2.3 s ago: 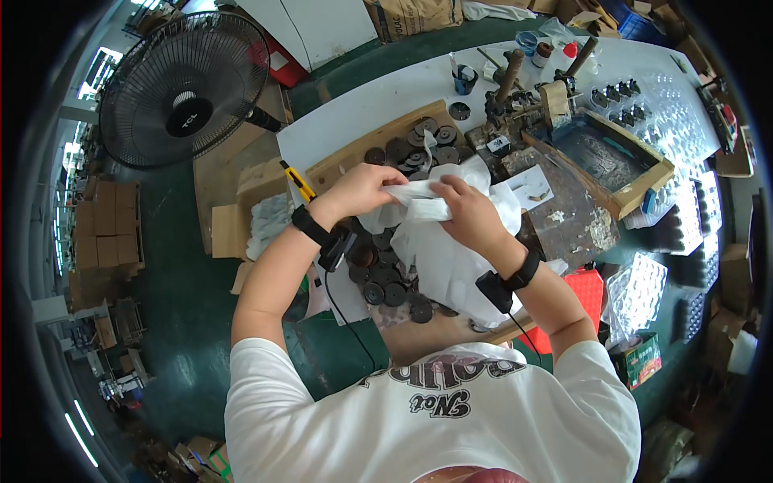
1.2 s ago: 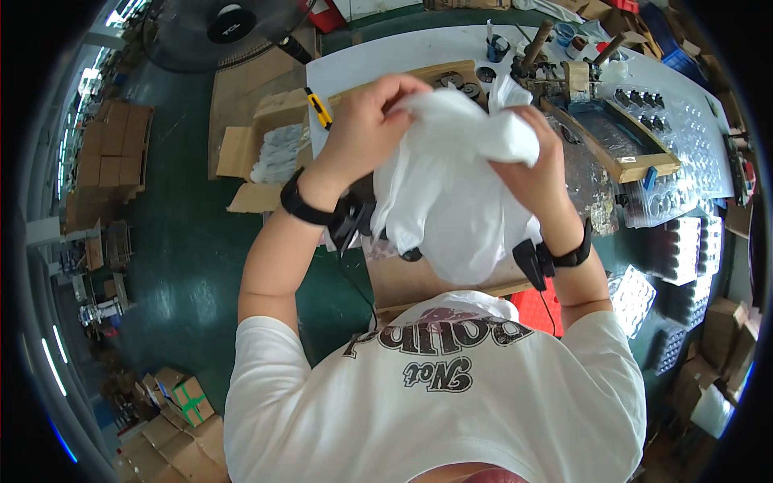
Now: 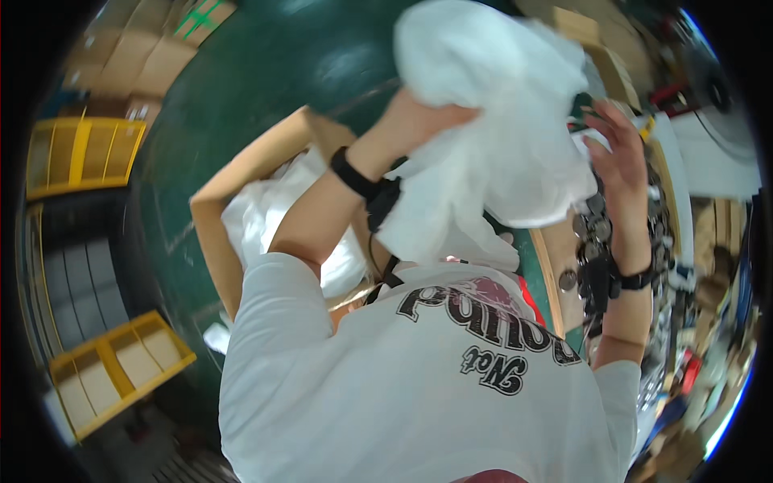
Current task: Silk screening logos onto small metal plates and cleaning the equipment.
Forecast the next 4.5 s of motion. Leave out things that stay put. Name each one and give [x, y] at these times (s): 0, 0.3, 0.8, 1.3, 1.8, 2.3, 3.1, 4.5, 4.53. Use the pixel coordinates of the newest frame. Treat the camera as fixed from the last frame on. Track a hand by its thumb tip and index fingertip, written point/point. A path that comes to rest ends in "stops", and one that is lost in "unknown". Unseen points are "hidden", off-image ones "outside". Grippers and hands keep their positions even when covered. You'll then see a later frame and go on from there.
bundle of white foam sheets: [489, 127] [278, 174] [278, 221] [300, 224] stops
white foam strip: [656, 188] [656, 188] [656, 188] [656, 188] [656, 188] [647, 188] [678, 250] [627, 235] [618, 232]
left hand: [473, 121]/[472, 88] [255, 175]/[249, 168] [368, 210]/[361, 190] [338, 200]/[333, 190] [376, 79]/[376, 57] [580, 148]/[587, 134] [637, 227]/[634, 223] [626, 217]/[616, 233] [621, 214]/[613, 229]
right hand: [595, 142]/[601, 106] [585, 134]/[580, 116] [573, 172]/[570, 161] [575, 216]/[574, 208] [620, 227]/[622, 221] [646, 191]/[649, 187] [674, 257]/[677, 254] [639, 231]/[648, 226] [636, 228]/[644, 223]

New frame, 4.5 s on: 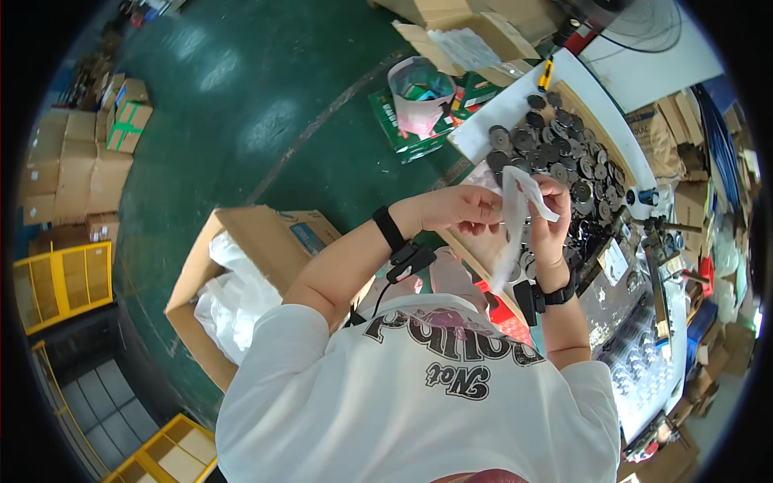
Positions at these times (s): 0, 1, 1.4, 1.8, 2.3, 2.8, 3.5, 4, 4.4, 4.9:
white foam strip: [516, 211] [223, 278] hidden hidden hidden hidden hidden hidden hidden hidden
wooden silk screen frame: [661, 275] [661, 275] [661, 275] [661, 275] [661, 275] [661, 275] [661, 275] [661, 275] [661, 275] [664, 304]
dark metal disc: hidden hidden hidden hidden hidden [579, 183] [573, 182] [614, 250] [615, 259] [615, 259]
left hand: [498, 196]/[506, 211] [255, 293]/[241, 289] [219, 269]/[208, 264] [280, 148]/[271, 126] [506, 166]/[522, 151] [575, 192]/[581, 168] [569, 190]/[576, 175] [619, 252]/[623, 246] [616, 262]/[622, 252] [611, 254]/[623, 249]
right hand: [527, 201]/[535, 191] [346, 241]/[341, 236] [435, 253]/[436, 239] [532, 320]/[539, 310] [589, 375]/[595, 370] [653, 385]/[655, 383] [651, 395]/[654, 391] [657, 369]/[659, 366] [661, 354]/[666, 349] [667, 339]/[674, 329]

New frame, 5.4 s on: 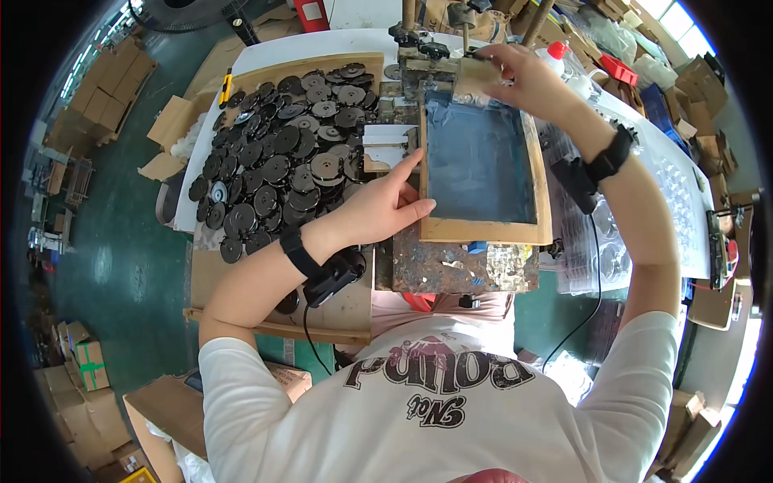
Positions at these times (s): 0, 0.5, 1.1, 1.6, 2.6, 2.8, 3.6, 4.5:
wooden silk screen frame: [482, 167] [476, 165] [534, 119] [550, 102] [550, 102] [550, 102] [548, 98] [477, 168]
wooden squeegee: [476, 80] [462, 154] [475, 39] [475, 39] [475, 39] [475, 39] [475, 39] [457, 130]
dark metal disc: hidden hidden [433, 147] [433, 137] [602, 218] stops
dark metal disc: hidden hidden hidden hidden [355, 157] [409, 130] [420, 144] hidden
left hand: [429, 207]/[419, 153] [425, 215]/[419, 156] [444, 151]/[453, 86] [338, 168]/[349, 135] [361, 144]/[362, 135] [413, 130]/[417, 118] [414, 148]/[425, 127] [424, 205]/[415, 155]
right hand: [492, 86]/[485, 60] [478, 161]/[469, 143] [570, 84]/[565, 70] [418, 151]/[423, 127] [607, 196]/[607, 187] [610, 167]/[609, 156] [607, 118]/[598, 97] [471, 140]/[464, 122]

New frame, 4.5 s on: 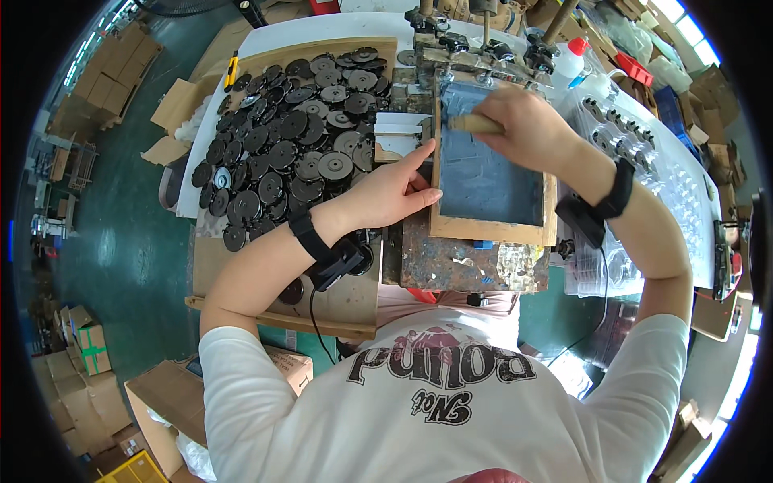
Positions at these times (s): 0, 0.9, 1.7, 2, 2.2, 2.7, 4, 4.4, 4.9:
wooden silk screen frame: [493, 163] [574, 96] [574, 96] [574, 96] [574, 96] [574, 96] [497, 162] [493, 161] [545, 145]
wooden squeegee: [476, 123] [503, 29] [503, 29] [503, 29] [503, 29] [503, 29] [494, 76] [480, 140] [506, 30]
dark metal disc: hidden [438, 134] [451, 123] [516, 142] [525, 176] [523, 189] stops
dark metal disc: hidden hidden [348, 154] [403, 135] [437, 128] [437, 134] hidden hidden hidden
left hand: [437, 198]/[429, 145] [399, 153]/[405, 102] [342, 151]/[345, 146] [397, 124]/[401, 115] [436, 120]/[439, 109] [431, 138]/[437, 117] [440, 182]/[431, 138] [437, 191]/[429, 142] [457, 142]/[462, 96]
right hand: [489, 133]/[482, 115] [537, 144]/[536, 129] [443, 132]/[449, 117] [505, 157]/[504, 133] [519, 187]/[515, 162] [586, 154]/[586, 129] [510, 83]/[500, 55] [495, 150]/[485, 128] [573, 64]/[568, 47]

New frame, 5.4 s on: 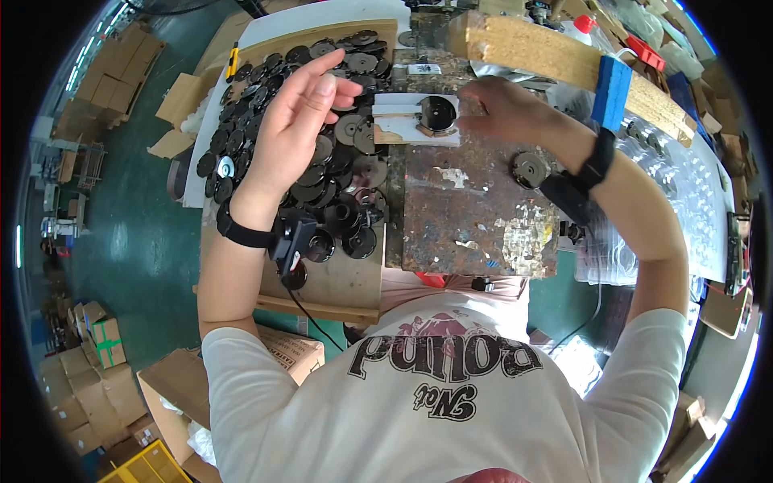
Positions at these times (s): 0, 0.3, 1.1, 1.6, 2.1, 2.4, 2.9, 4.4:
wooden silk screen frame: [574, 70] [574, 70] [574, 70] [574, 70] [575, 75] [581, 73] [578, 69] [541, 117]
dark metal disc: [437, 114] [441, 102] [646, 168] stops
dark metal disc: hidden [322, 147] [312, 147] [354, 127] [442, 117] [441, 116] [438, 114] hidden
left hand: [331, 88]/[345, 63] [322, 154]/[323, 129] [313, 163]/[308, 138] [354, 125]/[357, 110] [446, 109]/[447, 94] [442, 115]/[440, 97] [430, 117]/[431, 96] [447, 119]/[459, 60]
right hand: [460, 116]/[466, 94] [431, 116]/[435, 97] [643, 156]/[648, 151] [648, 136]/[649, 124] [641, 108]/[639, 79] [635, 97]/[629, 68] [642, 98]/[630, 73] [587, 49]/[580, 33]

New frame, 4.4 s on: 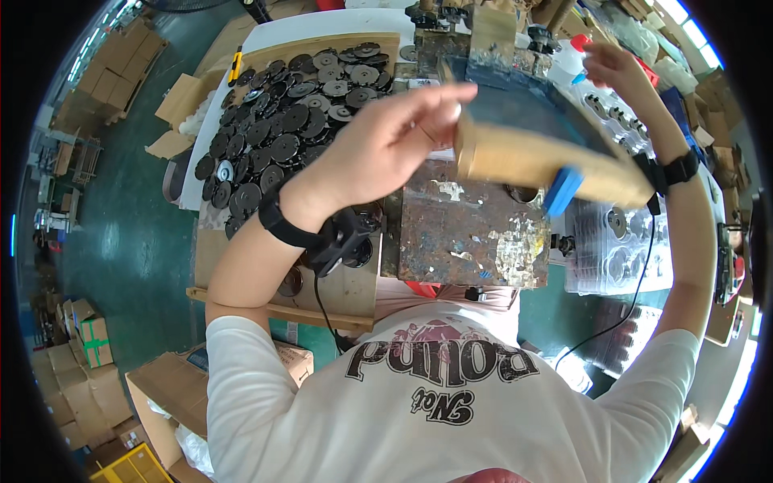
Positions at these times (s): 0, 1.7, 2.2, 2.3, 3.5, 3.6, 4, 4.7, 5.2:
wooden silk screen frame: [541, 135] [577, 99] [577, 99] [577, 99] [492, 155] [499, 153] [567, 91] [543, 87] [543, 87]
wooden squeegee: [493, 34] [493, 34] [493, 34] [493, 34] [477, 113] [493, 79] [502, 24] stops
dark metal disc: hidden [369, 141] [443, 128] [442, 129] hidden hidden [438, 127] [477, 118] [629, 240]
dark metal disc: hidden hidden hidden hidden hidden hidden hidden [309, 118] [326, 115]
left hand: [454, 133]/[468, 78] [362, 135]/[364, 119] [442, 133]/[450, 107] [435, 133]/[445, 108] [441, 180]/[435, 133] [444, 175]/[440, 128] [440, 120]/[450, 65] [303, 120]/[302, 101] [323, 103]/[328, 90]
right hand: [585, 69]/[579, 54] [665, 151]/[668, 152] [639, 93]/[625, 85] [638, 90]/[621, 83] [498, 127]/[492, 106] [513, 90]/[507, 67] [572, 111]/[568, 91] [451, 134]/[455, 122] [618, 237]/[622, 229]

